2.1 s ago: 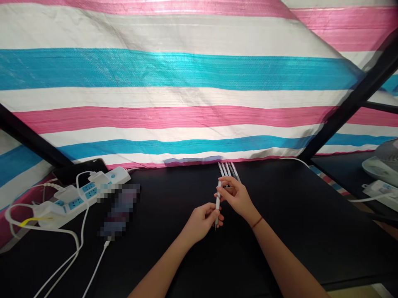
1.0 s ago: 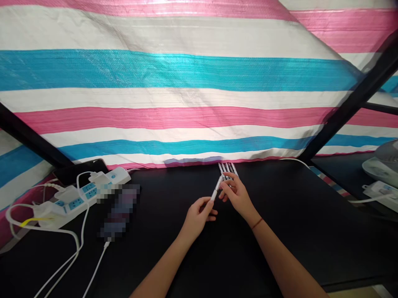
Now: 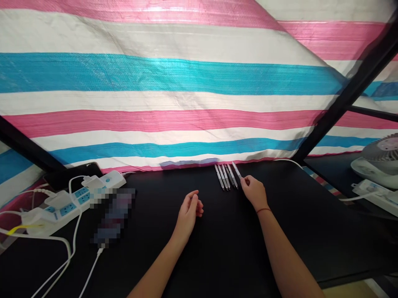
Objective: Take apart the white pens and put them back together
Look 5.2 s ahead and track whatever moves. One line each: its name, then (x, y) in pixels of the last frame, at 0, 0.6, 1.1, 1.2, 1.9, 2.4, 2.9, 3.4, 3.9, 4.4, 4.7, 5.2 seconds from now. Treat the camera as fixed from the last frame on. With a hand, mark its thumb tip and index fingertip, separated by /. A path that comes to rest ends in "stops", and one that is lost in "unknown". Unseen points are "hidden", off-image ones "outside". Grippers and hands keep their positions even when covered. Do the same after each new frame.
white pen with grey grip: (239, 175) (235, 176) (235, 176) (235, 176) (235, 176) (235, 176) (235, 176) (235, 176) (234, 175) (222, 178) (213, 197) (209, 194)
white pen with grey grip: (232, 175) (232, 175) (232, 175) (232, 175) (232, 175) (232, 175) (232, 175) (232, 175) (230, 174) (218, 193) (209, 208) (206, 209)
left hand: (197, 195)/(199, 192) (204, 200)/(202, 214) (209, 193)/(207, 206) (209, 194)/(207, 205) (210, 196)/(207, 208) (209, 196)/(206, 208) (209, 195)/(205, 206) (208, 195)/(203, 208) (208, 194)/(203, 208) (204, 190)/(205, 194) (203, 190)/(200, 180) (201, 191)/(202, 181)
right hand: (241, 178)/(242, 185) (211, 194)/(215, 202) (209, 201)/(211, 206) (209, 201)/(211, 207) (210, 204)/(213, 211) (210, 204)/(213, 212) (210, 203)/(213, 211) (214, 191)/(218, 202) (222, 179)/(234, 169) (220, 186)/(220, 183) (203, 191)/(202, 199) (210, 196)/(210, 192)

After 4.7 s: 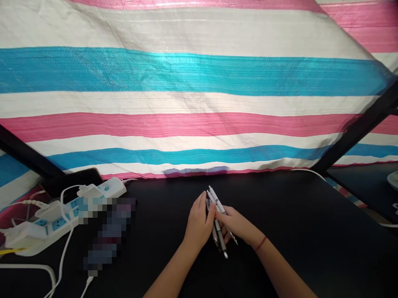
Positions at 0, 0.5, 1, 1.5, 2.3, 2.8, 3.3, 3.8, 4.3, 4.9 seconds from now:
white pen with grey grip: hidden hidden hidden (214, 215) (225, 193) (215, 197) (216, 192) stops
white pen with grey grip: (219, 229) (215, 229) (217, 231) (219, 221) (215, 222) stops
dark grey pen: hidden hidden hidden (201, 208) (201, 218) stops
left hand: (211, 205)/(208, 192) (209, 206)/(210, 193) (213, 211)/(211, 197) (229, 244)/(226, 207) (211, 206)/(214, 198) (206, 201)/(208, 203) (200, 197)/(204, 192) stops
right hand: (212, 208)/(210, 215) (219, 212)/(219, 207) (224, 212)/(221, 214) (226, 213)/(223, 211) (224, 196)/(222, 199) (233, 189)/(232, 199) (235, 188)/(232, 192) (236, 187)/(235, 196) (235, 187)/(235, 193) (237, 186)/(235, 192)

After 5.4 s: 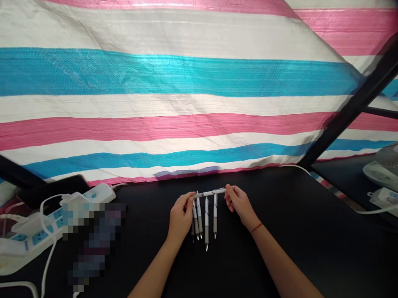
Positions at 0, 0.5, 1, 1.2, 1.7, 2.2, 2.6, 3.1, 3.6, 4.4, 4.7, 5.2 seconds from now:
white pen with grey grip: (210, 193) (210, 190) (219, 183) (220, 187) (209, 192) (209, 192) (208, 195) (208, 193) (209, 193) stops
left hand: (192, 199)/(195, 193) (186, 196)/(191, 195) (182, 196)/(185, 191) (183, 196)/(186, 191) (191, 198)/(192, 192) (191, 197)/(192, 194) (190, 197)/(191, 195) (190, 197)/(191, 195) (191, 198)/(192, 195) (191, 198)/(193, 196) (193, 200)/(195, 197) (196, 203)/(198, 199)
right hand: (226, 186)/(227, 194) (229, 187)/(229, 189) (235, 184)/(234, 185) (237, 182)/(235, 184) (229, 187)/(227, 187) (226, 188)/(226, 190) (227, 188)/(226, 194) (227, 189)/(226, 196) (228, 187)/(228, 196) (227, 189)/(226, 192) (228, 188)/(230, 198) (227, 189)/(225, 188)

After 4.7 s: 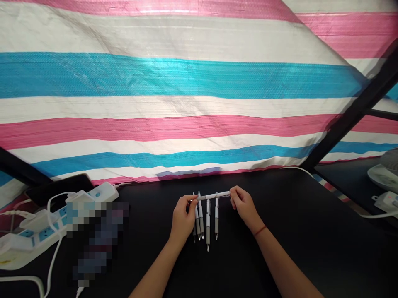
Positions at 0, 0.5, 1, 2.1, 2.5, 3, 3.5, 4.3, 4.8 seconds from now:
white pen with grey grip: (211, 196) (213, 196) (212, 198) (211, 197) (211, 196) (223, 204) stops
left hand: (195, 200)/(196, 197) (198, 203)/(200, 200) (195, 201)/(197, 198) (197, 202)/(197, 197) (199, 203)/(198, 200) (219, 224)/(222, 224) (223, 224)/(225, 213) stops
right hand: (230, 189)/(232, 199) (229, 190)/(227, 189) (225, 197)/(223, 193) (227, 193)/(224, 190) (227, 192)/(226, 187) (227, 192)/(231, 182) (224, 196)/(228, 188) stops

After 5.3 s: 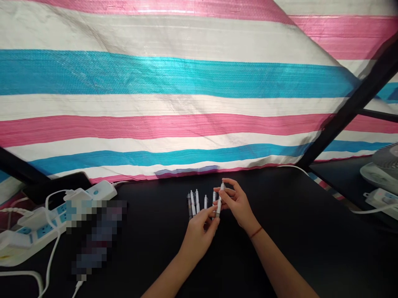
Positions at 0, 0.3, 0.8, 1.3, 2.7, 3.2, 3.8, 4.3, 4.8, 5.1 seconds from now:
white pen with grey grip: (214, 207) (214, 207) (214, 207) (214, 207) (214, 207) (214, 207) (212, 208) (210, 200) (206, 201) (207, 197)
white pen with grey grip: (220, 204) (219, 205) (220, 204) (220, 205) (231, 186) (225, 186) stops
white pen with grey grip: (206, 208) (206, 208) (206, 208) (206, 208) (206, 208) (205, 218) stops
left hand: (218, 220)/(221, 208) (218, 220)/(221, 208) (217, 220)/(220, 207) (218, 222)/(221, 209) (213, 218)/(213, 216) (216, 220)/(210, 222) (209, 216)/(209, 221) (199, 203)/(202, 203) (200, 202)/(202, 205) (197, 201)/(199, 196)
right hand: (221, 192)/(222, 184) (221, 192)/(222, 184) (221, 191)/(223, 182) (223, 191)/(223, 186) (231, 193)/(234, 198) (227, 195)/(231, 201) (225, 190)/(226, 195) (225, 192)/(225, 194) (224, 190)/(223, 196) (225, 188)/(224, 190)

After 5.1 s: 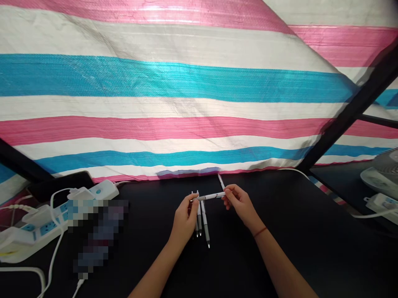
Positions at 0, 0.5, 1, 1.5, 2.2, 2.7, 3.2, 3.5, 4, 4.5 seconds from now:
white pen with grey grip: (210, 197) (213, 195) (212, 195) (212, 195) (212, 194) (214, 190) (227, 179) (224, 184) (214, 190) (211, 194)
left hand: (198, 202)/(200, 197) (195, 200)/(198, 196) (193, 201)/(196, 196) (194, 201)/(197, 197) (194, 200)/(196, 196) (189, 197)/(191, 195) (182, 195)/(180, 191) (182, 194)/(182, 192) (190, 197)/(190, 195) (192, 199)/(191, 195)
right hand: (226, 190)/(224, 192) (229, 188)/(229, 196) (229, 189)/(229, 195) (230, 187)/(229, 196) (228, 188)/(228, 190) (233, 186)/(233, 189) (233, 186)/(235, 185) (240, 182)/(238, 184) (234, 184)/(232, 186) (230, 186)/(229, 194)

